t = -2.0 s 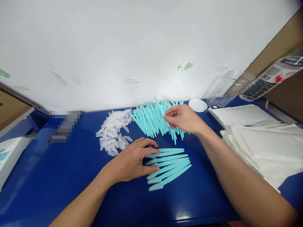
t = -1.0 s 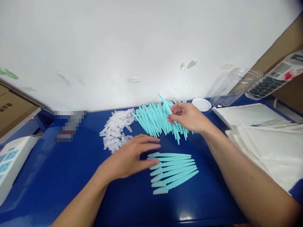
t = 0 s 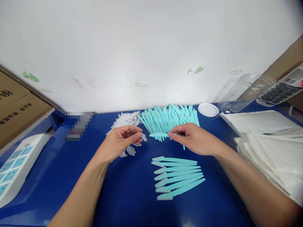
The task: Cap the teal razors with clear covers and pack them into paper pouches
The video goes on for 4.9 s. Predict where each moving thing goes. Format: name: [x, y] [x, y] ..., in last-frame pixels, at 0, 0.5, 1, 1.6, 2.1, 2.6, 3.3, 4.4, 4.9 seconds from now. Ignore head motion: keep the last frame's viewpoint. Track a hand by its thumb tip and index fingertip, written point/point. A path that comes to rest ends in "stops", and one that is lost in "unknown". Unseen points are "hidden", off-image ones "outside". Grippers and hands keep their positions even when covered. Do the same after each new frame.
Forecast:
teal razor: [169, 135] [169, 133] [169, 133] [169, 135] [168, 140] [177, 165] stops
teal razor: hidden hidden hidden hidden hidden hidden [179, 125] [174, 122] [171, 136]
clear razor cover: [143, 136] [143, 131] [147, 132] [151, 134] [154, 141] [160, 166] [159, 168] hidden hidden
clear razor cover: hidden hidden hidden hidden hidden hidden [139, 140] [141, 140] [143, 135]
left hand: [142, 133]/[141, 132] [143, 131]/[142, 129] [147, 131]/[147, 137] [149, 133]/[148, 139] [157, 141]/[156, 147] [163, 167]/[161, 171] [145, 144]/[139, 149] [139, 140]/[141, 141] [141, 135]/[142, 133]
right hand: [169, 135]/[171, 142] [171, 134]/[173, 141] [170, 132]/[173, 140] [169, 135]/[170, 140] [168, 141]/[171, 148] [178, 161]/[186, 168] [176, 125]/[180, 127] [176, 125]/[176, 128] [177, 134]/[180, 139]

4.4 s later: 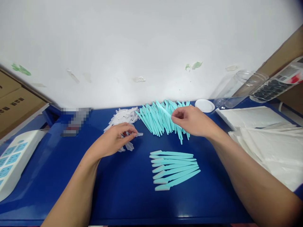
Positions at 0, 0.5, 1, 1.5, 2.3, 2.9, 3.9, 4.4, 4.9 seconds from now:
teal razor: [171, 117] [168, 130] [168, 131] [168, 132] [170, 130] [170, 147] [172, 151] [171, 152] [164, 155]
white paper pouch: [277, 151] [277, 151] [277, 151] [277, 151] [277, 151] [277, 151] [277, 151] [277, 151] [300, 164]
clear razor cover: [139, 134] [141, 130] [145, 132] [149, 135] [147, 132] [153, 148] [158, 151] [156, 153] [143, 155]
left hand: [137, 134]/[139, 136] [139, 129]/[140, 128] [144, 131]/[144, 139] [148, 134]/[147, 141] [143, 133]/[146, 129] [155, 150]/[154, 150] [160, 154]/[160, 153] [158, 154]/[156, 154] [143, 158]/[142, 153]
right hand: [173, 119]/[174, 123] [175, 128]/[177, 133] [175, 128]/[177, 133] [176, 131]/[178, 134] [178, 128]/[180, 132] [177, 147]/[180, 151] unknown

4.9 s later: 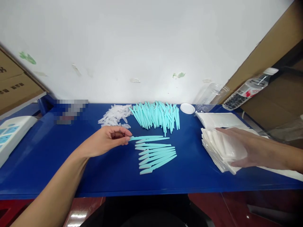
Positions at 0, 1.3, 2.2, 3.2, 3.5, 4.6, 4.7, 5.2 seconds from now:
teal razor: [148, 137] [147, 146] [155, 146] [155, 146] [155, 146] [181, 117] hidden hidden
white paper pouch: [239, 148] [242, 137] [189, 136] [184, 128] [190, 128] [175, 128] [184, 124] [187, 123]
clear razor cover: [132, 138] [130, 146] hidden hidden hidden hidden hidden hidden
left hand: [131, 139]/[131, 138] [128, 145]/[130, 143] [143, 140]/[142, 140] unknown
right hand: [222, 142]/[218, 125] [229, 132]/[224, 125] [181, 145]/[191, 105] [176, 143]/[179, 106] [181, 144]/[185, 105] [175, 145]/[169, 107] [177, 142]/[177, 104] [180, 141]/[180, 106]

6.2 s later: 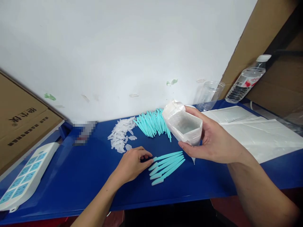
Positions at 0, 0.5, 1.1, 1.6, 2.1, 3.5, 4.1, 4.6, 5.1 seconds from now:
capped teal razor: [166, 156] [129, 133] hidden hidden hidden hidden hidden hidden hidden
capped teal razor: [166, 160] [166, 160] [166, 160] [164, 157] [152, 112] hidden hidden hidden hidden
capped teal razor: [167, 164] [167, 164] [167, 164] [167, 164] [167, 164] [151, 109] hidden hidden hidden
capped teal razor: [168, 168] [168, 168] [168, 168] [168, 168] [168, 168] [168, 168] [166, 160] [144, 151] hidden
white paper pouch: [184, 126] [179, 127] [183, 126] [181, 121] [171, 123] [173, 122] [180, 119] [177, 119] [174, 122]
left hand: [153, 159]/[153, 160] [112, 139]/[114, 131] [151, 137]/[154, 131] [151, 157]/[154, 159] [145, 115]/[153, 105] [145, 111]/[154, 104] [152, 166]/[155, 168] [136, 159]/[139, 160] [153, 140]/[155, 113]
right hand: [181, 143]/[173, 111] [180, 145]/[170, 112] [179, 143]/[171, 109] [174, 135]/[169, 106] [168, 136]/[157, 107] [170, 136]/[160, 105] [173, 133]/[167, 105] [172, 134]/[165, 105] [171, 137]/[161, 104]

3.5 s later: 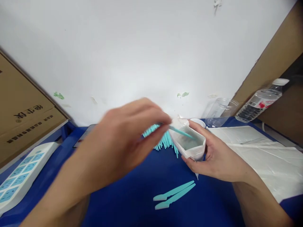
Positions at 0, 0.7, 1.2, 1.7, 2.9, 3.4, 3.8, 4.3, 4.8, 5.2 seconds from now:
capped teal razor: [174, 191] [173, 179] [150, 167] hidden hidden hidden hidden hidden hidden hidden
white paper pouch: [188, 141] [196, 138] [193, 139] [189, 141] [203, 149] [232, 125] [232, 134] stops
teal razor: hidden hidden hidden hidden hidden hidden hidden [158, 137] [163, 137] [161, 161]
left hand: [171, 134]/[183, 128] [157, 185]/[160, 188] [142, 176]/[144, 177] [178, 170]/[183, 138] unknown
right hand: [185, 158]/[177, 122] [188, 154]/[184, 122] [188, 155]/[182, 122] [187, 159]/[179, 121] [196, 160]/[190, 137] [230, 122]/[220, 118] unknown

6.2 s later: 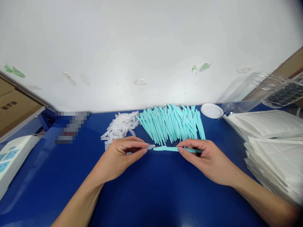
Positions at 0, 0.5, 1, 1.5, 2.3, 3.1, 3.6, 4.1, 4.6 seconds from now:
teal razor: [177, 149] [177, 149] [172, 174] [177, 170] stops
teal razor: hidden hidden hidden hidden [165, 121] [174, 132] [171, 143] [171, 141] [173, 139]
clear razor cover: [151, 147] [156, 148] [154, 173] [158, 172] stops
clear razor cover: hidden hidden [137, 141] [137, 141] [139, 149] [143, 144] [142, 141] [147, 143] [143, 138]
left hand: [147, 150]/[151, 148] [153, 153]/[157, 151] [157, 177]/[159, 174] [139, 147]/[142, 141] [139, 149]/[143, 149] [144, 146]/[147, 142] [140, 138]/[140, 138] [145, 139]/[143, 143] [143, 139]/[143, 144]
right hand: [178, 151]/[177, 154] [178, 151]/[177, 154] [177, 180]/[173, 178] [169, 147]/[172, 145] [166, 122]/[167, 128] [179, 135]/[173, 134] [178, 147]/[171, 142] [179, 147]/[171, 141] [181, 144]/[173, 139]

